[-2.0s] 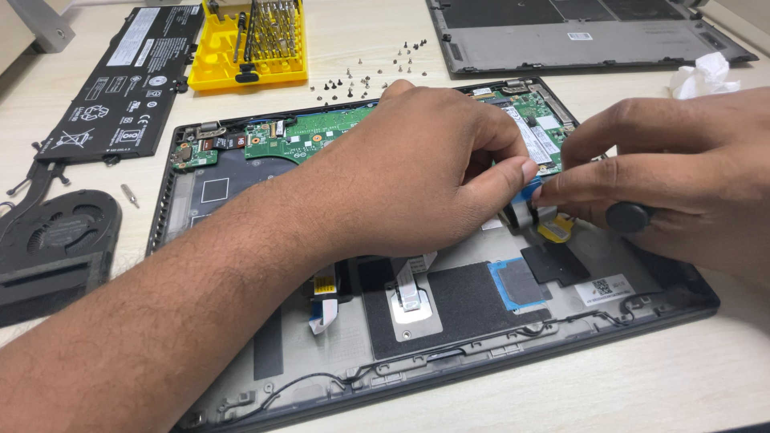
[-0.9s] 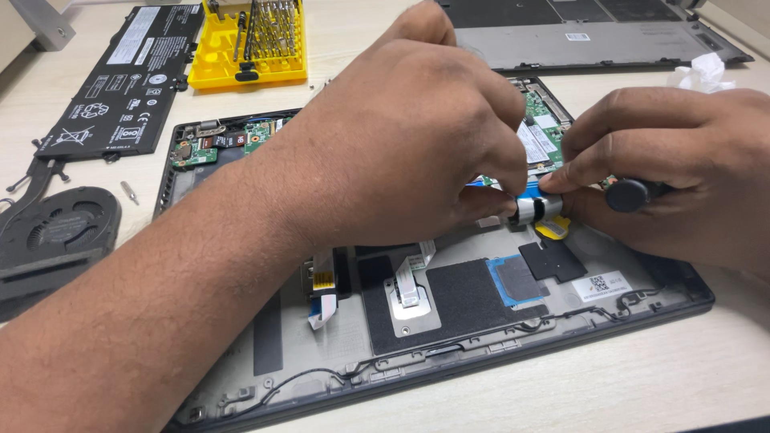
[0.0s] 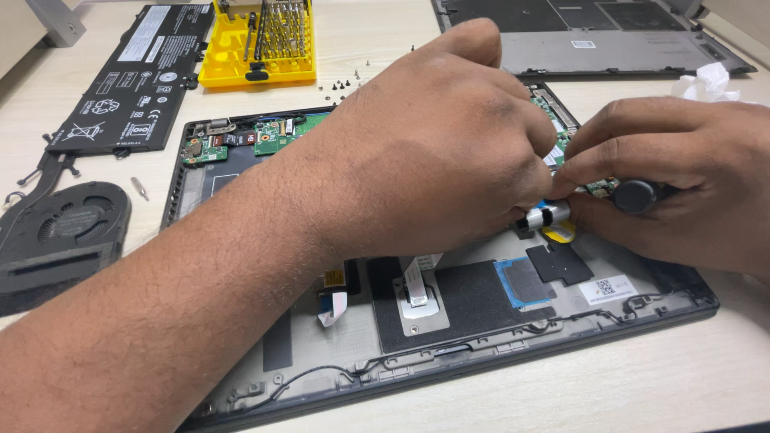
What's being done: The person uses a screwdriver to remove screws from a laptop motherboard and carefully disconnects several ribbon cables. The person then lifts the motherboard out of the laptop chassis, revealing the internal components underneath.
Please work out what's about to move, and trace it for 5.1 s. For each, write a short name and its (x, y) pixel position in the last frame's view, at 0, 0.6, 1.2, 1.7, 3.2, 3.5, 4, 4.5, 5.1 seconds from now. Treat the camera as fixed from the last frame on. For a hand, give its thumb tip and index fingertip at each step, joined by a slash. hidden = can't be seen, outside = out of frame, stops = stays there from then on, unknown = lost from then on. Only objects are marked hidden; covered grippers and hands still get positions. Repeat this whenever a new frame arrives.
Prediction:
yellow and black screwdriver: (636, 196) (630, 215) (648, 227) (630, 213) (636, 196) (640, 196) (636, 183) (639, 185) (640, 177)
split ribbon cable with blue tab: (545, 215) (545, 217) (546, 215) (543, 215) (549, 207) (550, 205) stops
left hand: (535, 195)/(506, 193) (527, 217)/(502, 202) (529, 192)/(495, 195) (510, 200)/(506, 189) (496, 206)/(508, 197) (495, 207)/(508, 200) (504, 202)/(508, 187) (505, 199)/(504, 188) (513, 179)/(505, 174)
right hand: (568, 214)/(560, 189) (577, 219)/(558, 195) (571, 224)/(574, 206) (567, 215)/(564, 195) (565, 208)/(552, 183) (567, 207)/(554, 183) (568, 191)/(553, 174) (572, 202)/(556, 178) (566, 204)/(560, 177)

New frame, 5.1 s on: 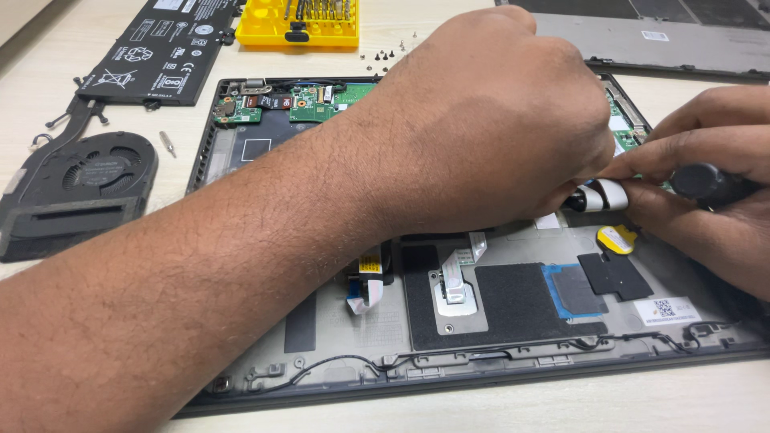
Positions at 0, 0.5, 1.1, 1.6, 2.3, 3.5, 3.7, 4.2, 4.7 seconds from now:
yellow and black screwdriver: (705, 183) (703, 183) (692, 182) (704, 199) (685, 166) (688, 196) (687, 196) (731, 177) (716, 191)
split ribbon cable with blue tab: (600, 195) (602, 199) (601, 196) (599, 199) (595, 202) (587, 201) (580, 204) (588, 207) (588, 207)
left hand: (569, 167)/(561, 160) (546, 173)/(542, 154) (561, 171)/(540, 150) (562, 158)/(552, 144) (562, 163)/(552, 148) (571, 161)/(551, 138) (557, 186)/(539, 166) (519, 164)/(521, 145) (513, 169)/(518, 155)
right hand: (614, 203)/(612, 173) (606, 207)/(611, 180) (620, 191)/(607, 166) (629, 199)/(603, 182) (599, 189)/(601, 174) (586, 208)/(598, 193) (588, 205)/(594, 192) (633, 186)/(619, 178) (598, 222)/(633, 207)

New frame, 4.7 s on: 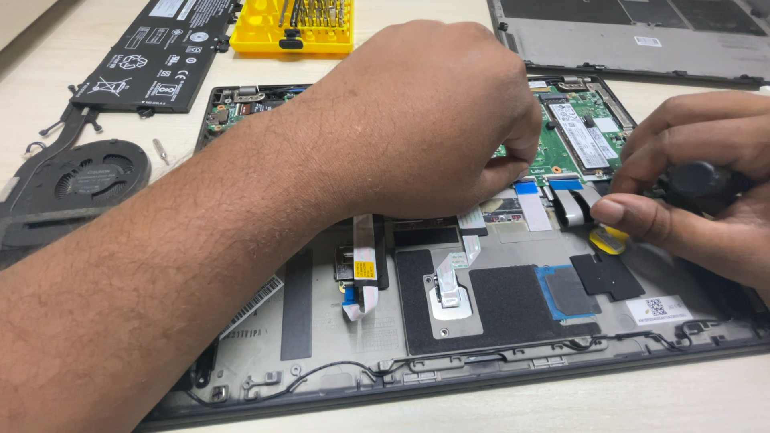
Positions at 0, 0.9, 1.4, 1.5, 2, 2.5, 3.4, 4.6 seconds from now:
yellow and black screwdriver: (700, 184) (658, 179) (660, 181) (662, 183) (686, 161) (711, 176) (682, 158) (694, 156)
split ribbon cable with blue tab: (575, 203) (560, 195) (559, 206) (557, 210) (565, 196) (573, 197) (584, 207) (577, 201)
left hand: (500, 166)/(505, 152) (517, 159)/(515, 132) (573, 170)/(580, 135) (587, 162)/(591, 134) (521, 152)/(541, 125) (550, 181)/(536, 156) (555, 208)/(529, 159) (543, 194)/(541, 170)
right hand: (587, 218)/(621, 203) (560, 222)/(593, 193) (572, 229)/(588, 198) (575, 230)/(582, 200) (591, 182)/(608, 185) (611, 190)/(600, 175) (602, 182)/(626, 208) (601, 157)/(603, 169)

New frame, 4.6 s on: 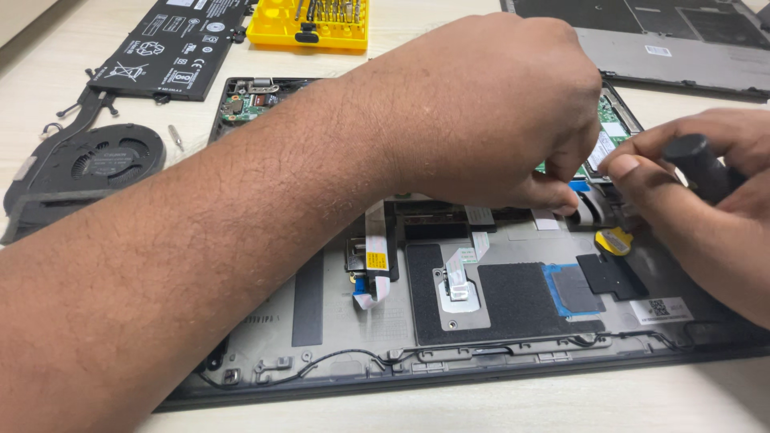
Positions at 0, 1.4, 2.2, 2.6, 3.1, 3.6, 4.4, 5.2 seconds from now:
yellow and black screwdriver: (700, 166) (716, 157) (553, 198) (602, 99) (548, 108) (570, 85) (589, 75) (595, 69)
left hand: (552, 197)/(551, 174) (434, 46)/(411, 35) (426, 191)/(399, 153) (414, 112)/(399, 126) (414, 157)/(377, 142) (407, 110)/(409, 115) (438, 145)/(418, 137) (368, 108)/(462, 28)
right hand: (608, 164)/(609, 176) (612, 186)/(605, 159) (482, 227)/(494, 209) (585, 158)/(497, 89) (608, 21)/(530, 59) outside/(555, 68) outside/(597, 48) outside/(606, 25)

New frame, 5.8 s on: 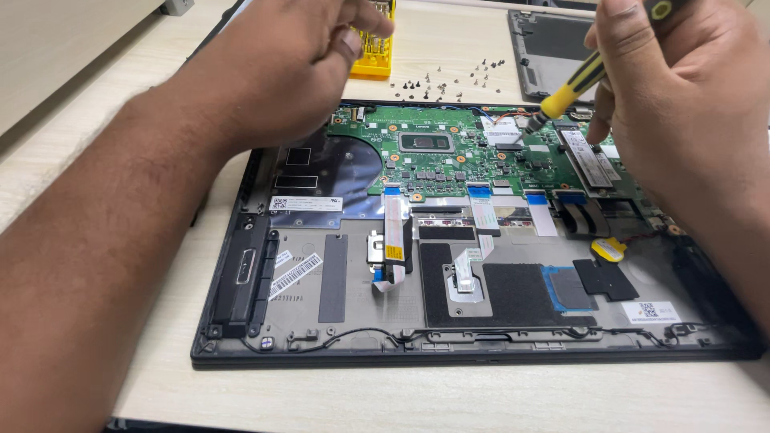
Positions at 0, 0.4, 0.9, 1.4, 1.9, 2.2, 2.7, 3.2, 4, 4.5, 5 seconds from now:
yellow and black screwdriver: (585, 77) (557, 74) (551, 77) (514, 82) (511, 92) (514, 89) (528, 82) (543, 83) (541, 91) stops
left hand: (352, 35)/(373, 22) (274, 67)/(323, 80) (291, 75)/(323, 26) (253, 72)/(291, 60) (265, 83)/(308, 75) (264, 81)/(303, 69) (276, 82)/(309, 81) (280, 76)/(307, 72) (318, 96)/(408, 24) (302, 81)/(374, 14) (314, 98)/(387, 34)
right hand: outside/(593, 48) (568, 33)/(557, 62) (559, 38)/(549, 65) (516, 93)/(518, 66) (510, 98)/(513, 70) (520, 87)/(520, 67) (533, 72)/(538, 59) (562, 49)/(561, 53) (554, 53)/(556, 59) stops

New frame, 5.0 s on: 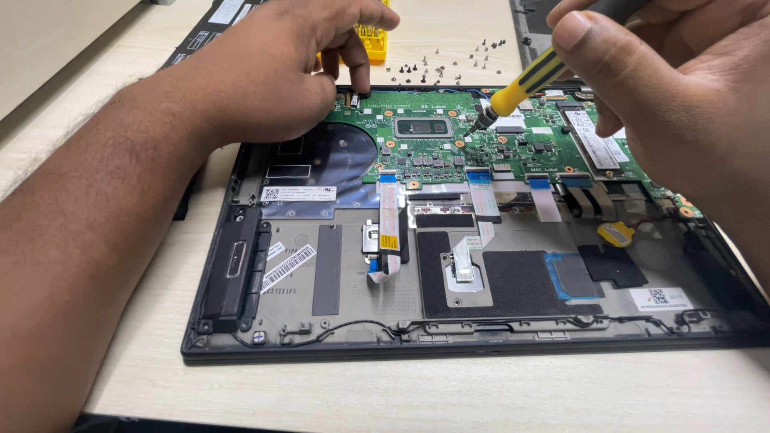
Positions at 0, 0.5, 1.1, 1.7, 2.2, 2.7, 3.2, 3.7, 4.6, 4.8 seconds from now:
yellow and black screwdriver: (541, 70) (542, 71) (548, 69) (526, 63) (544, 61) (475, 25) (354, 21) (351, 36) outside outside
open laptop chassis with motherboard: (457, 210) (457, 210) (457, 210) (452, 208) (477, 218) (480, 214) (483, 224) (470, 216) stops
left hand: (309, 86)/(384, 16) (369, 87)/(360, 48) (307, 64)/(308, 24) (275, 73)/(256, 77) (286, 83)/(273, 94) (303, 89)/(285, 97) (311, 104)/(298, 106) (329, 85)/(327, 95) (333, 73)/(329, 71) (332, 68)/(328, 70)
right hand: (561, 30)/(561, 28) (565, 33)/(565, 29) (560, 38)/(562, 33) (549, 22)/(540, 28) outside/(552, 17) outside/(494, 15) outside/(378, 9) outside/(355, 22) (330, 8)/outside (338, 11)/outside

